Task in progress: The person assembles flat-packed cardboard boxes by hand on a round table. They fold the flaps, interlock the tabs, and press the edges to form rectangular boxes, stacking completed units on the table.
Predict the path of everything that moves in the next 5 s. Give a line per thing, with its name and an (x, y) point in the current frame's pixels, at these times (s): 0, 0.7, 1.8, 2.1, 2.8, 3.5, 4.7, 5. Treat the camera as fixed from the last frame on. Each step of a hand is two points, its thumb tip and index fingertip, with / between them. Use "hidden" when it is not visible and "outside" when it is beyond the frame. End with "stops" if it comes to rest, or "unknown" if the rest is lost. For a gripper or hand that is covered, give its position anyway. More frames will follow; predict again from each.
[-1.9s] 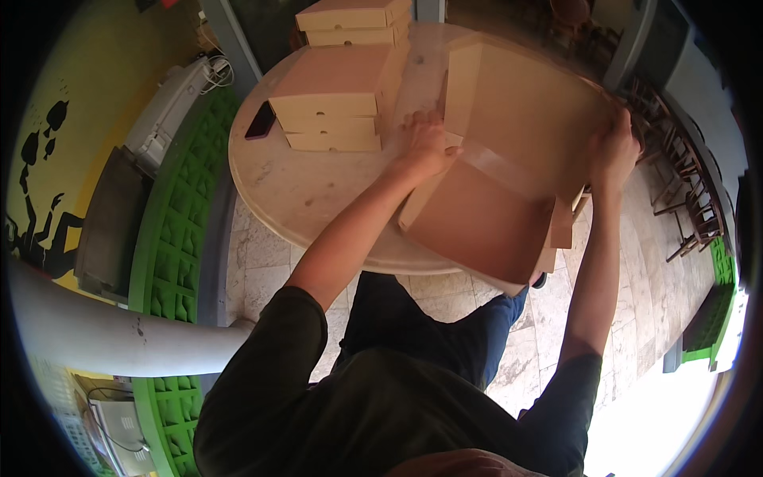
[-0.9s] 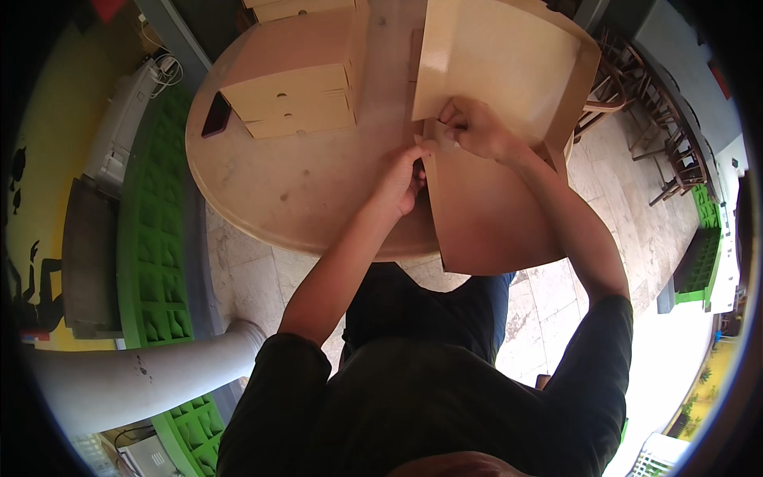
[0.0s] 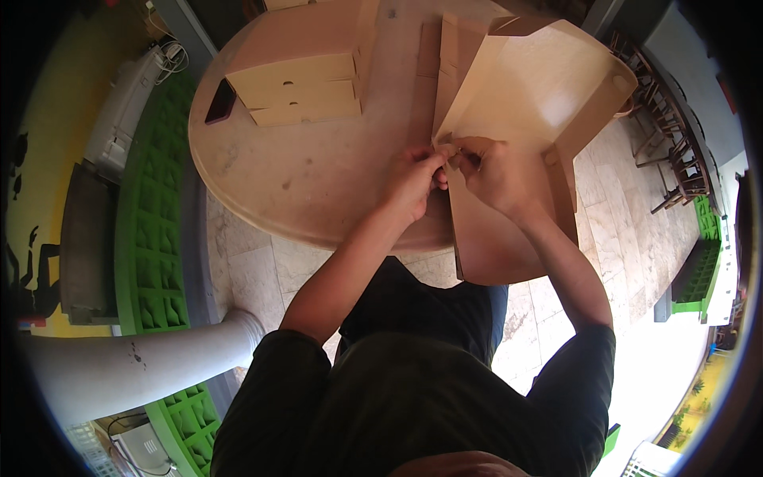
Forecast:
brown cardboard box: (525, 145) (530, 159) (543, 158) (542, 158) (557, 158) (540, 160) (535, 162) (534, 160)
left hand: (448, 150)/(447, 155) (457, 148)/(443, 148) (489, 72)/(483, 70) (482, 64)/(475, 63) (514, 78)/(506, 88) (511, 88)/(491, 96) (528, 98)/(509, 104) (528, 99)/(510, 105)
right hand: (461, 157)/(454, 148) (457, 154)/(451, 160) (547, 51)/(536, 67) (551, 69)/(549, 58) (530, 92)/(537, 79) (529, 95)/(534, 82) (541, 92)/(545, 93) (539, 95)/(541, 99)

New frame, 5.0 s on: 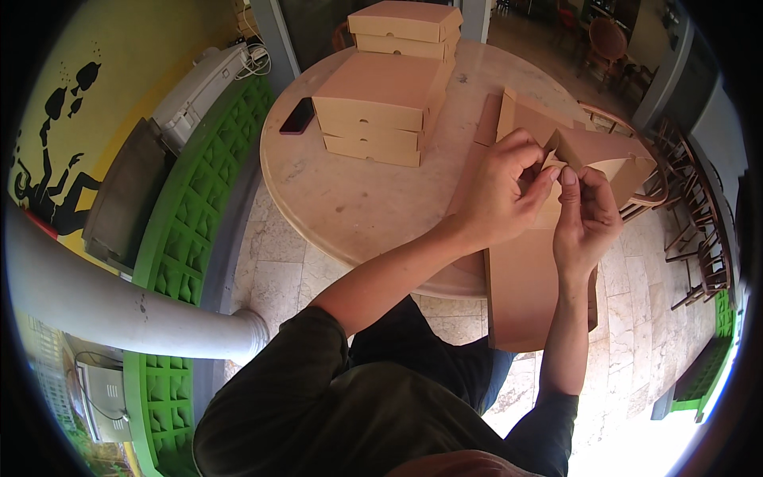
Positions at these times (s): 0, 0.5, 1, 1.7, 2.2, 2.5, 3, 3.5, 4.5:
brown cardboard box: (551, 227) (549, 229) (551, 229) (552, 218) (564, 207) (555, 248) (544, 246) (541, 242) (556, 231)
left hand: (553, 174)/(538, 177) (551, 171)/(543, 172) (558, 174)/(540, 164) (526, 128)/(526, 95) (522, 116)/(546, 90) (478, 237)/(522, 220) (474, 286)/(506, 240) (467, 270)/(472, 261) (507, 233)/(491, 185)
right hand: (565, 172)/(566, 175) (568, 180)/(566, 176) (567, 172)/(564, 171) (583, 167)/(596, 159) (642, 193)/(649, 157) (598, 300)/(609, 273) (543, 324)/(571, 305) (542, 320)/(564, 291) (580, 302)/(599, 276)

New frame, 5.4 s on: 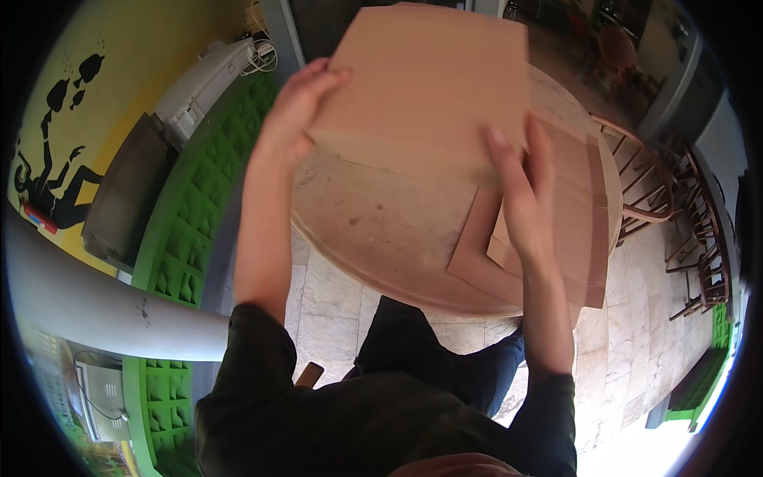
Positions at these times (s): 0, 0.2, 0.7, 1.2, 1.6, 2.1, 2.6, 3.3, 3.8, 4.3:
brown cardboard box: (423, 89) (387, 68) (395, 78) stops
brown cardboard box blank: (566, 197) (566, 197) (566, 197) (566, 197) (584, 202) (644, 235) (591, 236) (600, 236) (600, 236) (579, 238)
left hand: (345, 70)/(349, 65) (336, 53)/(336, 54) (350, 62)/(347, 63) (377, 133)/(369, 113) (468, 290)/(472, 276) (495, 257)/(511, 257) (503, 285)/(507, 294) (514, 319)/(513, 323) (525, 312)/(523, 322) (529, 311)/(519, 320)
right hand: (498, 137)/(515, 116) (437, 75)/(448, 86) (437, 84)/(450, 100) (528, 295)/(538, 256) (558, 267)/(545, 257) (588, 293)/(593, 273) (519, 327)/(524, 314) (530, 332)/(529, 313) (536, 331)/(532, 315) (538, 314)/(533, 315)

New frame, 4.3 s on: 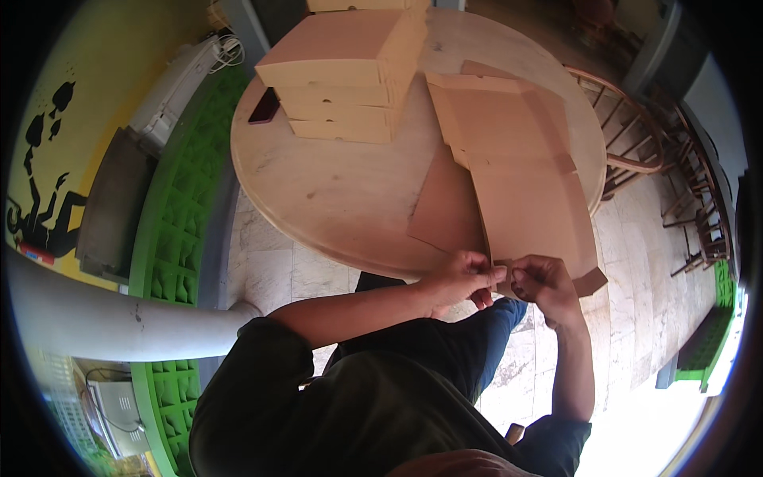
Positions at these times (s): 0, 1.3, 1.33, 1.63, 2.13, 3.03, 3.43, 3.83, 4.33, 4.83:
brown cardboard box blank: (519, 173) (531, 186) (532, 186) (548, 185) (552, 180) (554, 183) (556, 175) (555, 174) (554, 181) (549, 181)
left hand: (504, 271)/(494, 282) (487, 286)/(487, 282) (489, 284)/(489, 281) (468, 249)/(476, 249) (498, 251)/(490, 245) (502, 231)/(493, 233) (494, 243)/(502, 238) (502, 248)/(502, 248) (506, 242)/(505, 242) (497, 239)/(494, 244)
right hand: (515, 274)/(510, 276) (544, 261)/(546, 252) (565, 254)/(568, 244) (590, 266)/(586, 263) (514, 262)/(516, 263) (509, 247)/(509, 255) (503, 246)/(499, 255) (508, 252)/(508, 264) (508, 251)/(505, 258) (508, 251)/(499, 256)

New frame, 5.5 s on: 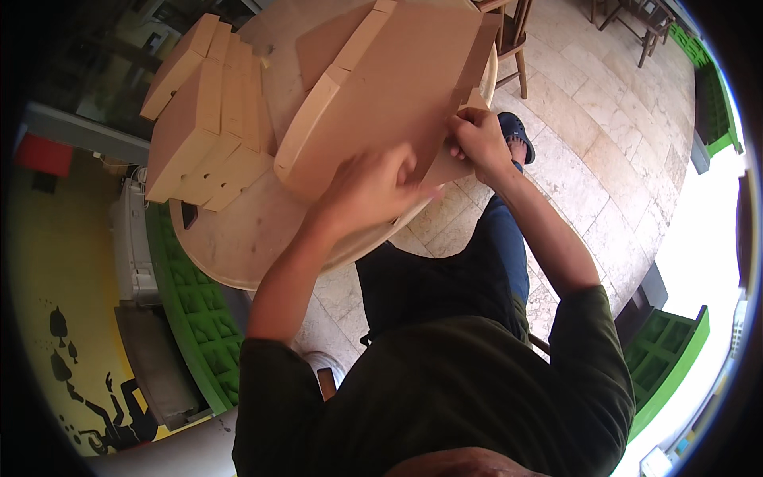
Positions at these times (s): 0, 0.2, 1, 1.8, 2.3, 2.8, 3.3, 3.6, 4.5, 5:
brown cardboard box blank: (384, 101) (377, 103) (368, 93) (373, 100) (368, 98) (391, 89) (352, 105) (353, 101) (356, 87) (354, 91)
left hand: (433, 178)/(404, 172) (480, 100)/(441, 84) (428, 106)/(426, 108) (430, 121)/(434, 119) (431, 116)/(432, 119) (462, 114)/(450, 120) (326, 67)/(320, 80) (321, 67)/(308, 72) (351, 37)/(347, 44) (353, 39)/(350, 38)
right hand: (446, 117)/(445, 126) (446, 117)/(440, 121) (442, 112)/(445, 119) (432, 118)/(437, 127) (438, 121)/(442, 114) (457, 6)/outside (422, 77)/(408, 65) (405, 57)/(405, 53) (380, 43)/(388, 35) (377, 46)/(383, 39)

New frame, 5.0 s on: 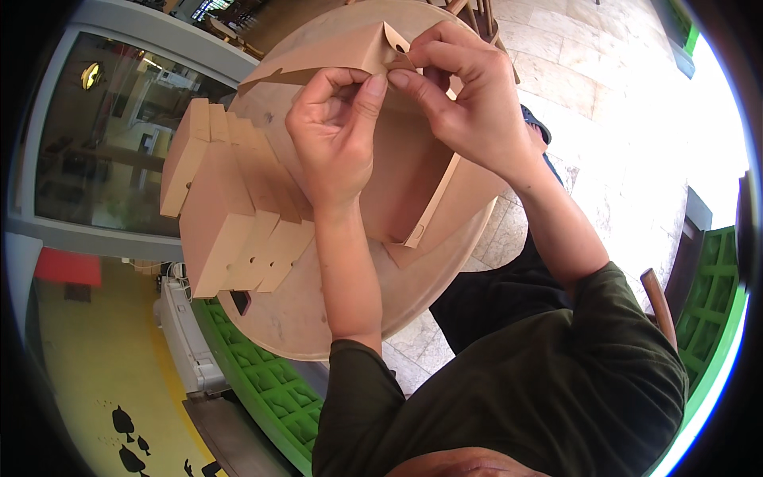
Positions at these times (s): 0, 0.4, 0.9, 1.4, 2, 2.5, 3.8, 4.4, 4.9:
brown cardboard box blank: (393, 131) (389, 136) (381, 142) (424, 119) (444, 104) (452, 80) (476, 67) (469, 71) (462, 77)
left hand: (373, 78)/(368, 78) (379, 80)/(378, 61) (384, 85)/(393, 59) (369, 146)/(352, 138) (374, 122)/(370, 108) (384, 107)/(389, 109) (422, 103)/(422, 106) (418, 103)/(411, 106) (412, 114)/(410, 111)
right hand: (401, 78)/(405, 69) (400, 84)/(406, 74) (402, 101)/(415, 39) outside (347, 76)/(360, 93) (394, 83)/(389, 81) (426, 102)/(426, 105) (425, 110)/(423, 119) (410, 129)/(424, 132)

